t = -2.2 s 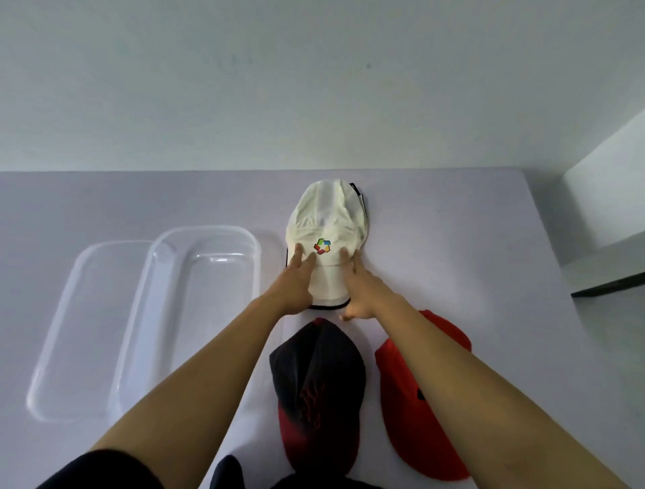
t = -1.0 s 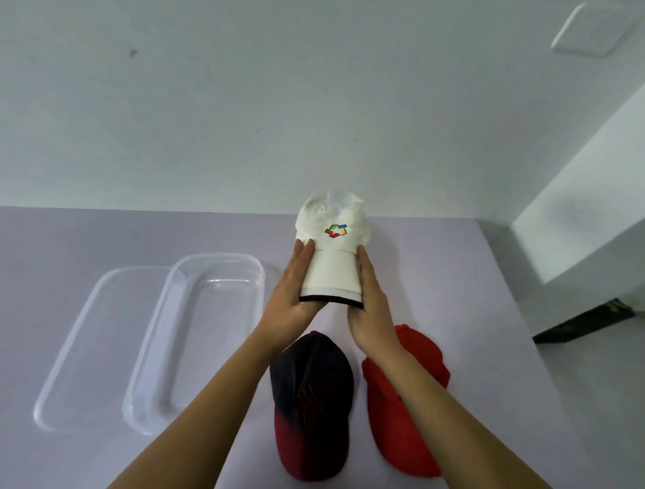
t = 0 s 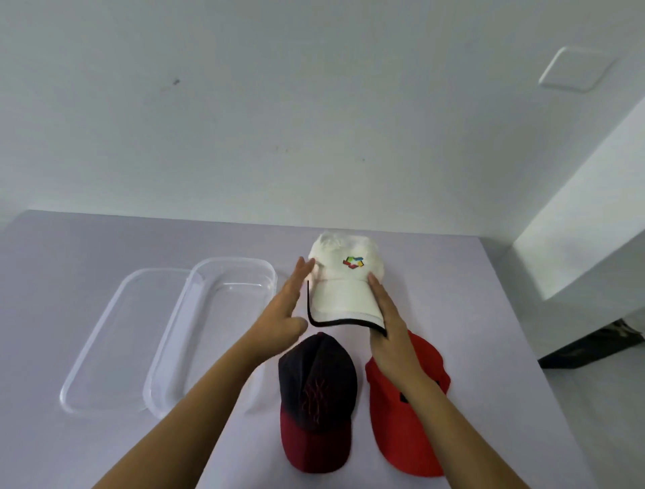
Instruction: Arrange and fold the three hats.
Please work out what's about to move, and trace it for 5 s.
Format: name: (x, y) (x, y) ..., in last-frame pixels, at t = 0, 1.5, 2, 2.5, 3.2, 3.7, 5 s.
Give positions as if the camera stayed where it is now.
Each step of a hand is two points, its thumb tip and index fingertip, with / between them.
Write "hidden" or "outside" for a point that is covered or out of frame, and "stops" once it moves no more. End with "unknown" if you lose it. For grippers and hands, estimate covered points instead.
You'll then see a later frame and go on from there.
white cap with colorful star logo: (346, 280) (340, 338) (332, 321) (334, 304) (338, 274) (335, 275) (333, 296)
left hand: (300, 326)/(311, 257) (338, 284)/(342, 283) (332, 237)/(312, 277) (328, 224)/(318, 260) (317, 285)/(321, 274) (331, 277)/(326, 282) (323, 268)/(323, 274)
right hand: (365, 318)/(369, 269) (358, 283)/(356, 283) (370, 258)/(357, 258) (365, 299)/(335, 289) (361, 279)/(345, 286) (351, 282)/(347, 291) (346, 269)/(346, 275)

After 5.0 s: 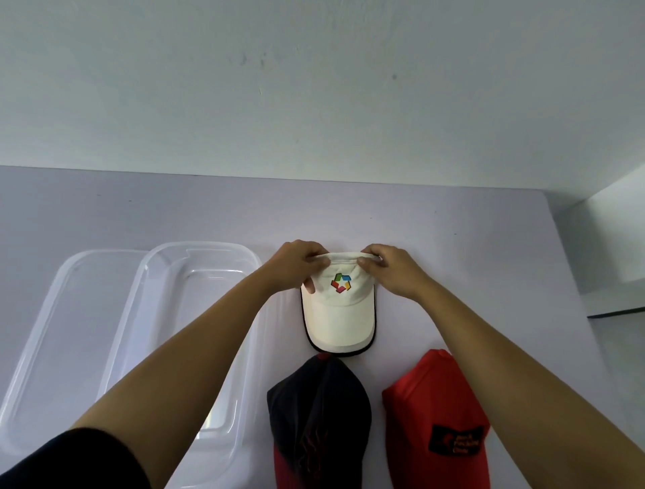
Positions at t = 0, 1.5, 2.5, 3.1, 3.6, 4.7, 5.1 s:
black cap with maroon brim: (319, 429) (319, 429) (321, 430) (336, 475) outside outside outside
left hand: (325, 258)/(326, 265) (314, 247)/(312, 250) (309, 417)/(295, 401) (323, 466)/(324, 439) outside outside outside
right hand: (359, 258)/(358, 264) (360, 249)/(363, 253) (313, 429)/(341, 378) outside/(324, 443) outside/(327, 486) outside outside

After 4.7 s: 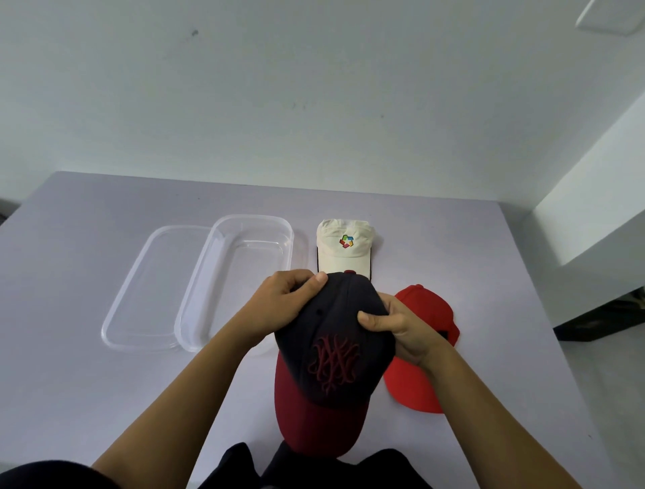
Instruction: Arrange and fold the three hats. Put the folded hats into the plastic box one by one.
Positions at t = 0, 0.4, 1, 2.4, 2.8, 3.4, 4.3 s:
black cap with maroon brim: (331, 361) (332, 359) (332, 358) (240, 299) stops
red cap with black patch: (419, 353) (419, 353) (419, 353) (419, 353) (419, 353) (419, 353) (391, 354)
left hand: (334, 278)/(324, 304) (330, 326)/(338, 316) (324, 329)/(338, 309) (242, 283)/(252, 281) (250, 265)/(244, 246) (376, 290)/(365, 281) (389, 330)/(402, 311)
right hand: (350, 317)/(331, 299) (345, 305)/(337, 283) (353, 294)/(348, 301) (272, 339)/(288, 317) (265, 332)/(288, 313) (422, 304)/(442, 278) (401, 319)/(401, 303)

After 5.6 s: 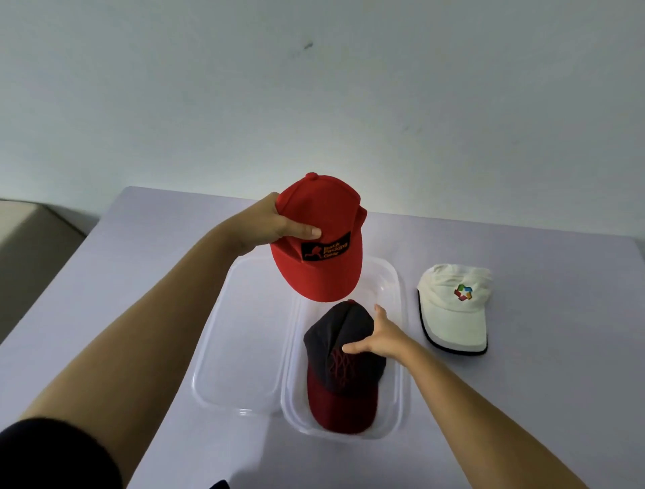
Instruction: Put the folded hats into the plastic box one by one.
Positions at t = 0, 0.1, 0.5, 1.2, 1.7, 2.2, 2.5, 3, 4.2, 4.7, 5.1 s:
white cap with colorful star logo: (456, 307) (456, 307) (456, 307) (456, 307) (456, 307) (456, 307) (456, 307) (456, 307) (470, 304) (427, 275) (356, 227)
red cap with black patch: (319, 237) (324, 239) (341, 264) (348, 302) (348, 298) (340, 295) (347, 296) (366, 301) stops
left hand: (321, 237)/(328, 212) (327, 239)/(331, 219) (343, 263)/(348, 252) (341, 320)/(352, 322) (344, 305)/(344, 298) (330, 301)/(320, 286) (336, 309)/(326, 286) (350, 256)/(339, 236) (479, 264)/(470, 266) (412, 261)/(423, 249) (343, 224)/(335, 209)
right hand: (341, 348)/(370, 308) (340, 352)/(362, 313) (343, 363)/(354, 315) (350, 359)/(361, 326) (350, 345)/(376, 295) (339, 342)/(367, 295) (346, 339)/(375, 305) (416, 312)/(436, 294) (478, 326)/(473, 303) (459, 305)/(435, 269) (347, 321)/(380, 284)

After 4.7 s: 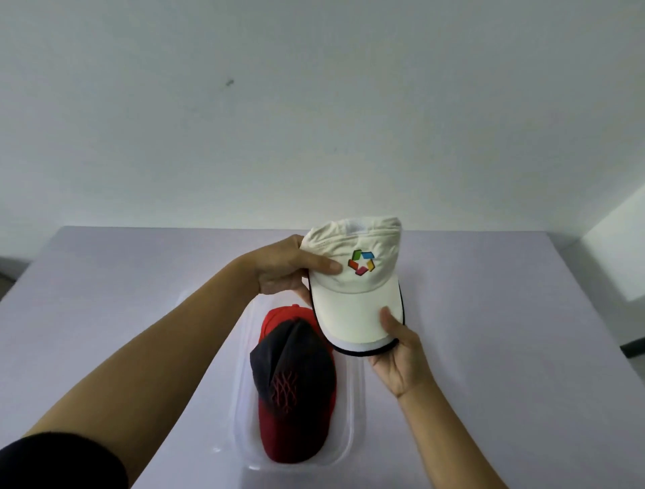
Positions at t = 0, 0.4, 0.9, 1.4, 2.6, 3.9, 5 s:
white cap with colorful star logo: (357, 285) (284, 246) (285, 250) (298, 290) (292, 296) (293, 302) (298, 299)
left hand: (337, 273)/(348, 261) (267, 245)/(265, 231) (270, 256)/(264, 246) (277, 296)/(277, 288) (267, 301)/(279, 302) (278, 293)/(279, 296) (278, 315)/(271, 310)
right hand: (377, 310)/(363, 278) (288, 339)/(324, 299) (281, 369)/(306, 304) (281, 378)/(305, 304) (324, 299)/(321, 268) (315, 300)/(325, 302) (310, 318)/(320, 310)

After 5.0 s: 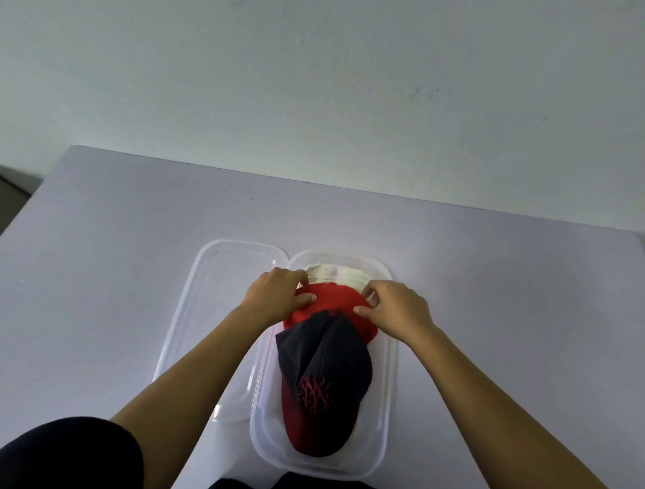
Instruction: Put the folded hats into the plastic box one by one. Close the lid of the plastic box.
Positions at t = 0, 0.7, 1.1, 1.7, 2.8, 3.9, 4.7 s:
white cap with colorful star logo: (336, 275) (336, 275) (336, 275) (336, 275) (336, 275) (336, 275) (377, 185)
black cap with maroon brim: (322, 383) (325, 383) (323, 379) (323, 379) (323, 379) (323, 379) (363, 262)
red cap with black patch: (331, 301) (333, 301) (333, 301) (333, 301) (333, 301) (333, 301) (371, 202)
clear plastic lid: (219, 325) (219, 325) (219, 325) (184, 300) (331, 363) (332, 358) (368, 243)
clear plastic box: (324, 363) (324, 363) (324, 363) (324, 363) (324, 363) (332, 362) (367, 249)
left hand: (315, 294)/(306, 284) (313, 352)/(315, 318) (205, 368)/(144, 355) (132, 333)/(100, 310) (290, 335)/(287, 302) (283, 364)/(266, 347) (331, 241)/(318, 238)
right hand: (353, 304)/(364, 295) (349, 365)/(356, 334) (323, 414)/(340, 362) (312, 399)/(338, 343) (377, 349)/(401, 329) (364, 403)/(398, 371) (398, 273)/(423, 258)

